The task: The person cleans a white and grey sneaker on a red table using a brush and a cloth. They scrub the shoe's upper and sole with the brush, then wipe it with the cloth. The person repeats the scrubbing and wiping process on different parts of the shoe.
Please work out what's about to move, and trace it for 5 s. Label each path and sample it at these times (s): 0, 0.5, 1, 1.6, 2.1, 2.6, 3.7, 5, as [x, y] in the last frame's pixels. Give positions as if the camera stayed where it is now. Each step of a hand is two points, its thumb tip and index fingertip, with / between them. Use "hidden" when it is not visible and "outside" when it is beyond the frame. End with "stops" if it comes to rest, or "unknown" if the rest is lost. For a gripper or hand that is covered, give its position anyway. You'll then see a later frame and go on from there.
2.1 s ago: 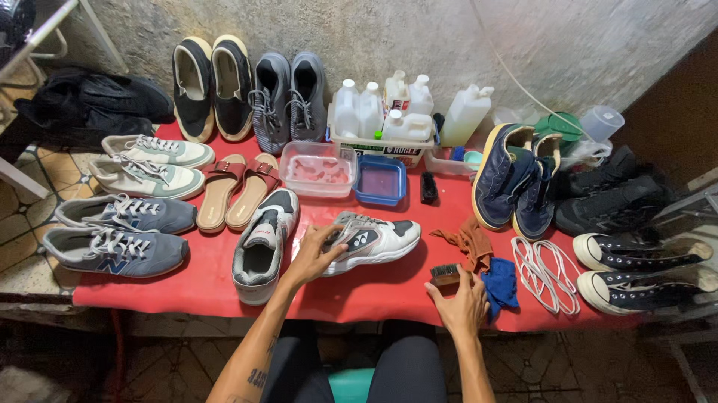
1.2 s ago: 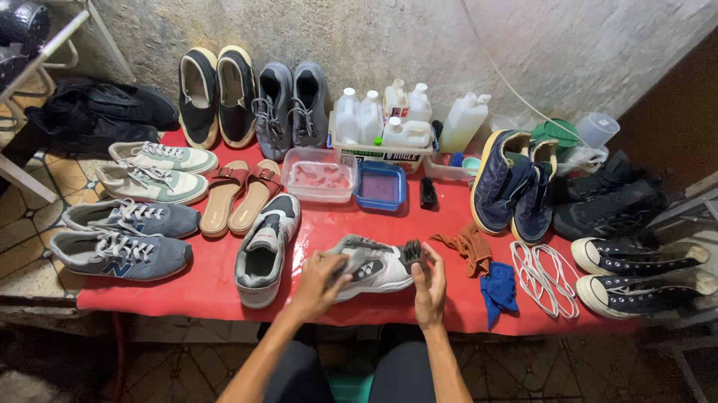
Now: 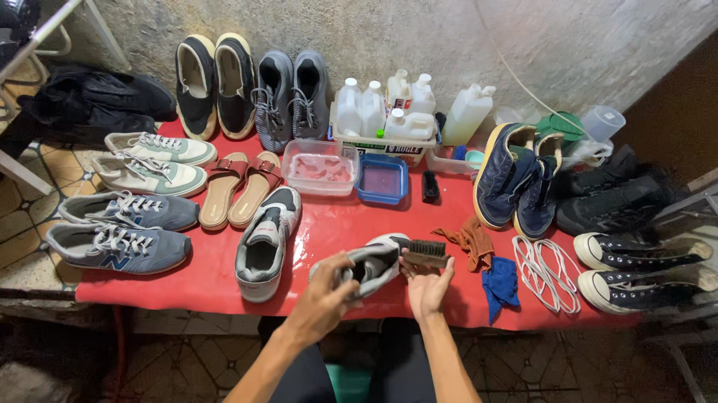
white and grey Yonex sneaker: [370, 268] [378, 280] [387, 263] [371, 275] [401, 269] [381, 253] [343, 286] [339, 270]
wooden scrub brush: [425, 254] [461, 250] [461, 291] [438, 303] [489, 273] [436, 272] hidden [333, 155]
left hand: [359, 298]/[353, 286] [331, 274]/[328, 267] [354, 263]/[343, 245] [359, 299]/[349, 244] [360, 300]/[367, 246] [391, 293]/[354, 227] [352, 311]/[307, 261] [357, 313]/[305, 238]
right hand: [454, 259]/[416, 248] [493, 257]/[447, 241] [476, 326]/[463, 267] [464, 330]/[430, 278] [507, 301]/[492, 253] [439, 303]/[452, 253] [313, 170]/[337, 161] [323, 158]/[338, 141]

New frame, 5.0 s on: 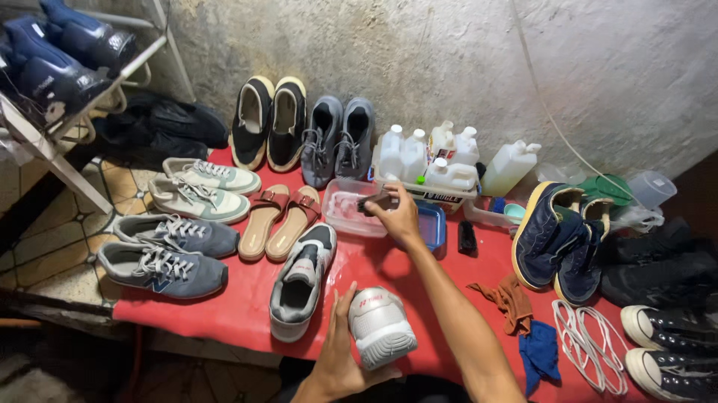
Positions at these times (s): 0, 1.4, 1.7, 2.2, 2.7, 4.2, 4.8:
white and grey Yonex sneaker: [381, 327] [407, 315] [402, 321] [412, 320] [405, 324] [410, 312] [410, 332]
wooden scrub brush: [377, 203] [437, 325] [436, 326] [437, 343] [434, 333] [429, 330] [457, 328]
left hand: [398, 377]/[349, 289] [420, 365]/[411, 287] [409, 366]/[401, 289] [421, 369]/[411, 293] [415, 374]/[407, 298] [420, 366]/[413, 304] [426, 381]/[414, 305]
right hand: [367, 205]/[382, 189] [414, 340]/[442, 300] [417, 344]/[448, 305] [409, 360]/[446, 328] [417, 350]/[445, 320] [398, 351]/[436, 322] [427, 331]/[465, 316]

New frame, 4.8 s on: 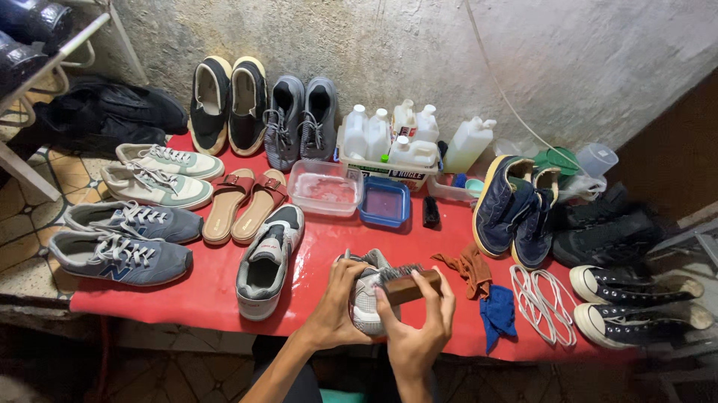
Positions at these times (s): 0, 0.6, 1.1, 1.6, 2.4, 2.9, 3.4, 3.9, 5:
white and grey Yonex sneaker: [367, 293] [371, 274] [370, 274] [372, 278] [367, 288] [365, 288] [364, 288] [362, 288] [368, 292]
wooden scrub brush: [408, 284] [378, 297] [384, 292] [394, 289] [413, 286] [407, 288] [402, 294] [397, 297] [406, 295]
left hand: [382, 337]/[370, 268] [377, 318]/[383, 266] [379, 321]/[375, 267] [386, 324]/[373, 265] [377, 324]/[361, 263] [375, 324]/[358, 265] [375, 325]/[356, 264] [373, 325]/[355, 263] [379, 330]/[361, 265]
right hand: [380, 290]/[415, 273] [345, 317]/[375, 286] [356, 304]/[389, 279] [369, 306]/[402, 278] [385, 291]/[418, 274] [387, 293]/[418, 274] [387, 302]/[411, 281] [387, 313]/[404, 285] [394, 307]/[417, 280]

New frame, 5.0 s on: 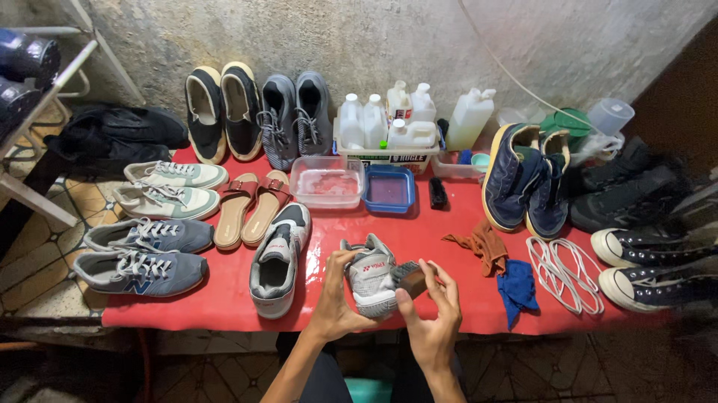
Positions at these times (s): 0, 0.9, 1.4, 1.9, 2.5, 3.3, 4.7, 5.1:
wooden scrub brush: [412, 279] [416, 276] [412, 275] [388, 276] [416, 269] [397, 280] [411, 268] [410, 263]
left hand: [388, 316]/[362, 253] [388, 318]/[363, 254] [387, 318]/[364, 254] [389, 314]/[374, 257] [402, 321]/[379, 258] [389, 316]/[367, 252] [378, 318]/[360, 250] [381, 317]/[364, 249]
right hand: [401, 292]/[422, 262] [403, 291]/[425, 262] [399, 290]/[425, 262] [361, 296]/[387, 263] [384, 279]/[417, 252] [383, 297]/[404, 263] [402, 276]/[413, 253] [400, 270]/[413, 247]

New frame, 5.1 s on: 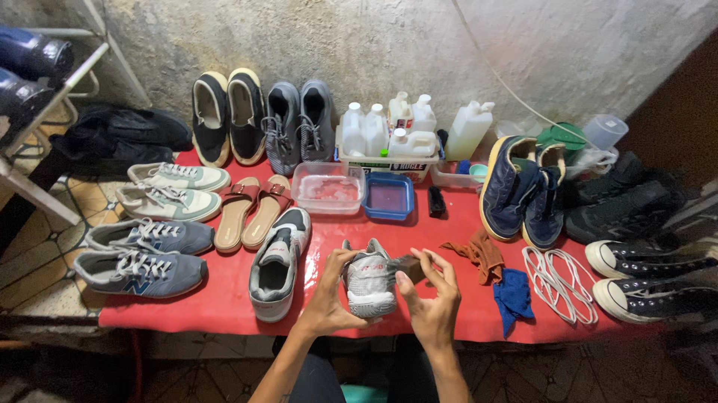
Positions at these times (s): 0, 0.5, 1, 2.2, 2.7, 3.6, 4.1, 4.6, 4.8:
white and grey Yonex sneaker: [370, 282] [369, 258] [367, 249] [375, 254] [373, 256] [371, 253] [375, 252] [371, 258] [367, 257]
wooden scrub brush: [409, 269] [411, 253] [392, 249] [403, 259] [401, 254] [400, 254] [397, 252] [389, 251] [381, 259]
left hand: [380, 321]/[364, 254] [375, 295]/[367, 228] [373, 282]/[368, 220] [380, 288]/[373, 224] [380, 291]/[373, 228] [384, 290]/[377, 228] [396, 294]/[387, 236] stops
right hand: [399, 276]/[412, 253] [393, 268]/[411, 236] [375, 267]/[394, 232] [401, 273]/[415, 251] [394, 269]/[410, 246] [377, 276]/[394, 242] [383, 277]/[387, 245] [376, 273]/[376, 237] [369, 287]/[368, 250]

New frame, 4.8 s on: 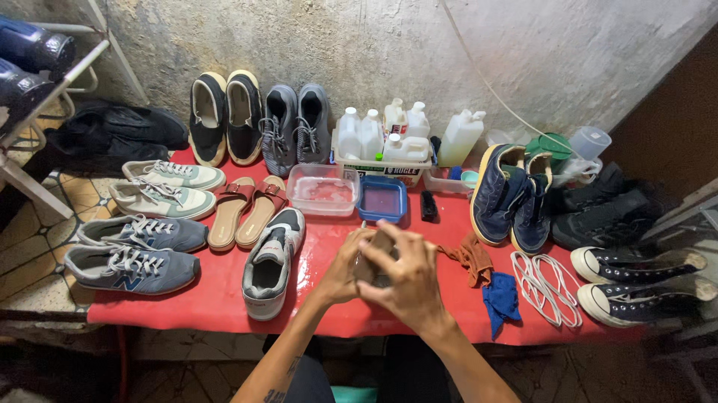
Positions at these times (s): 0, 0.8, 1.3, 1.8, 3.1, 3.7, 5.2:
wooden scrub brush: [375, 256] [389, 241] [394, 238] [400, 240] [402, 255] stops
left hand: [387, 290]/[381, 241] [387, 294]/[381, 236] [383, 292]/[377, 235] [386, 295]/[376, 233] [372, 289]/[365, 228] [372, 285]/[363, 227] [366, 288]/[361, 229]
right hand: [362, 284]/[363, 248] [374, 263]/[379, 230] [377, 261]/[386, 230] [380, 261]/[393, 231] [391, 273]/[408, 244] [399, 269]/[410, 250] [392, 275]/[404, 248]

